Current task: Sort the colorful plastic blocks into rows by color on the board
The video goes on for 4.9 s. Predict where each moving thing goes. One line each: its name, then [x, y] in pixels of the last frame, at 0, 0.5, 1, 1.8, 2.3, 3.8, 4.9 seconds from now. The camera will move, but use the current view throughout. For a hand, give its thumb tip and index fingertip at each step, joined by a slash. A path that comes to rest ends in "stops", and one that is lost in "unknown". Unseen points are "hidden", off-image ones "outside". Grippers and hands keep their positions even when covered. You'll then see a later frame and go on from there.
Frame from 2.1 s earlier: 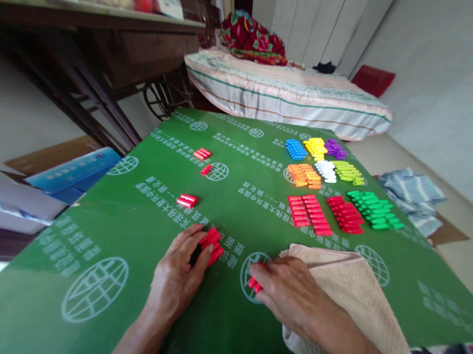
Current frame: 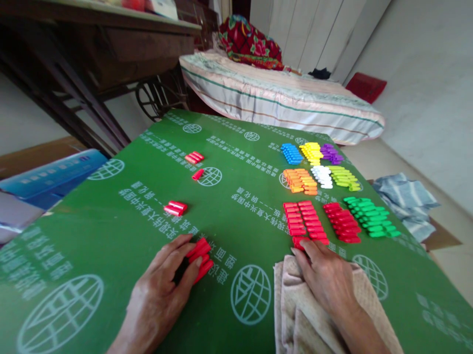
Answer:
small bunch of red blocks: [198, 250] [198, 250] [198, 250] [198, 250] [198, 250] [190, 256] [226, 244]
right hand: [299, 247]/[300, 247] [299, 247]/[298, 246] [296, 247]/[290, 235] [299, 247]/[295, 238] [316, 253]/[314, 249] [206, 255]/[199, 252] [238, 244]/[230, 240]

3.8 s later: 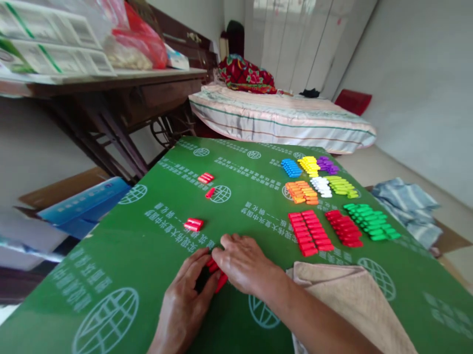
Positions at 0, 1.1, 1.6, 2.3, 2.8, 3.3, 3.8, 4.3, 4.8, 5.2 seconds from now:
small bunch of red blocks: [212, 265] [242, 252] [253, 243] [309, 213] stops
small bunch of red blocks: [221, 281] [221, 281] [221, 281] [221, 281] [221, 281] [221, 281] [221, 281] [219, 281] [242, 265] [243, 270]
left hand: [219, 274]/[215, 258] [221, 274]/[216, 262] [222, 274]/[216, 261] [222, 273]/[216, 261] [223, 273]/[216, 260] [223, 273]/[217, 261] [221, 274]/[219, 269] [210, 273]/[213, 264] stops
right hand: [225, 263]/[219, 261] [252, 252]/[244, 249] [265, 242]/[260, 244] [318, 217]/[310, 212] [315, 216]/[311, 213] [316, 215]/[308, 208] [266, 267]/[263, 264] [223, 289]/[221, 290] [252, 281]/[248, 287] [255, 275]/[249, 273]

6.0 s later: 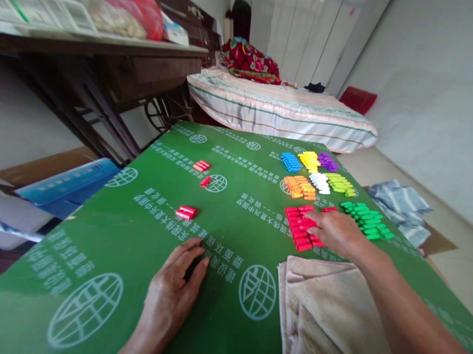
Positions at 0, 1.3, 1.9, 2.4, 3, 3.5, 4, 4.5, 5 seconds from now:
single red block: [205, 181] [205, 181] [205, 181] [205, 181] hidden hidden [316, 227] [320, 226] hidden
left hand: [208, 264]/[206, 254] [209, 263]/[207, 252] [205, 264]/[206, 257] [200, 270]/[205, 261] [202, 269]/[203, 258] [208, 264]/[206, 253] stops
right hand: [311, 229]/[308, 225] [319, 224]/[315, 218] [299, 229]/[296, 225] [220, 206]/[219, 203] [215, 202]/[210, 202] [310, 227]/[300, 231] [322, 229]/[314, 232] [325, 225]/[317, 225] [305, 216]/[299, 217]

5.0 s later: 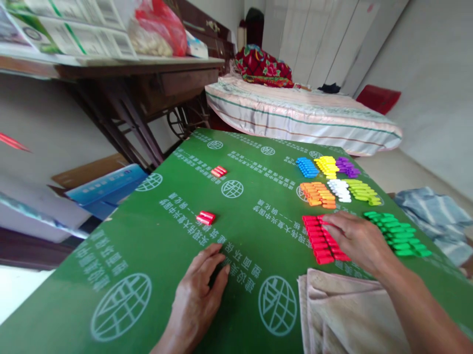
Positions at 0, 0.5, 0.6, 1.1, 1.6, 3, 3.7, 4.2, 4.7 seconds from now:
trio of red blocks: [219, 171] [219, 171] [219, 171] [216, 188] [315, 210] hidden hidden hidden hidden
trio of red blocks: [206, 218] [206, 218] [206, 218] [206, 218] [206, 218] [206, 218] [214, 229] [230, 257] [237, 277]
left hand: [227, 268]/[226, 259] [223, 275]/[225, 263] [223, 276]/[224, 266] [225, 273]/[224, 260] [228, 269]/[227, 258] [227, 270]/[228, 262] [223, 266]/[220, 249] [228, 271]/[224, 251] [231, 277]/[230, 256]
right hand: [327, 225]/[320, 225] [233, 194]/[233, 192] [220, 185]/[221, 180] [220, 189]/[217, 191] [319, 218]/[303, 206] [290, 229]/[280, 221] [214, 233]/[214, 234] [218, 269]/[226, 264] [255, 279]/[246, 272]

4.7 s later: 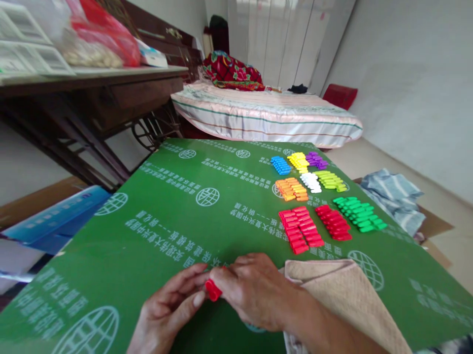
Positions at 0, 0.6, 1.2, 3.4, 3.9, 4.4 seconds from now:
trio of red blocks: [213, 289] [298, 233] [299, 235] hidden hidden hidden
right hand: [230, 286]/[221, 282] [304, 236]/[298, 232] [304, 241]/[301, 236] [328, 270]/[320, 261] [327, 271]/[321, 262] [329, 273]/[323, 264]

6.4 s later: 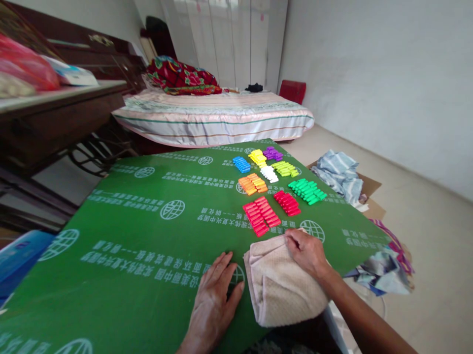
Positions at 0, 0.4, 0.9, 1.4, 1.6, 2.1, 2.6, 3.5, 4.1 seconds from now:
pile of bright red blocks: [262, 215] [262, 215] [262, 215] [262, 215] [262, 215] [262, 215] [262, 215] [261, 220] [238, 217]
pile of dark red blocks: [287, 203] [287, 203] [287, 203] [287, 203] [287, 203] [287, 203] [287, 203] [276, 211] [251, 225]
pile of green blocks: [307, 191] [307, 191] [307, 191] [307, 191] [307, 191] [307, 191] [307, 191] [284, 197] [266, 211]
left hand: [239, 282]/[237, 266] [239, 282]/[237, 267] [239, 283]/[237, 266] [238, 283]/[237, 266] [239, 283]/[237, 266] [236, 285]/[235, 267] [231, 285]/[233, 261] [264, 240]/[254, 208] [235, 237]/[226, 215]
right hand: [290, 239]/[284, 238] [290, 239]/[285, 239] [289, 239]/[285, 238] [289, 239]/[285, 238] [289, 239]/[285, 237] [288, 242]/[283, 239] [315, 186]/[318, 180] [286, 195]/[288, 190] [255, 203]/[257, 197]

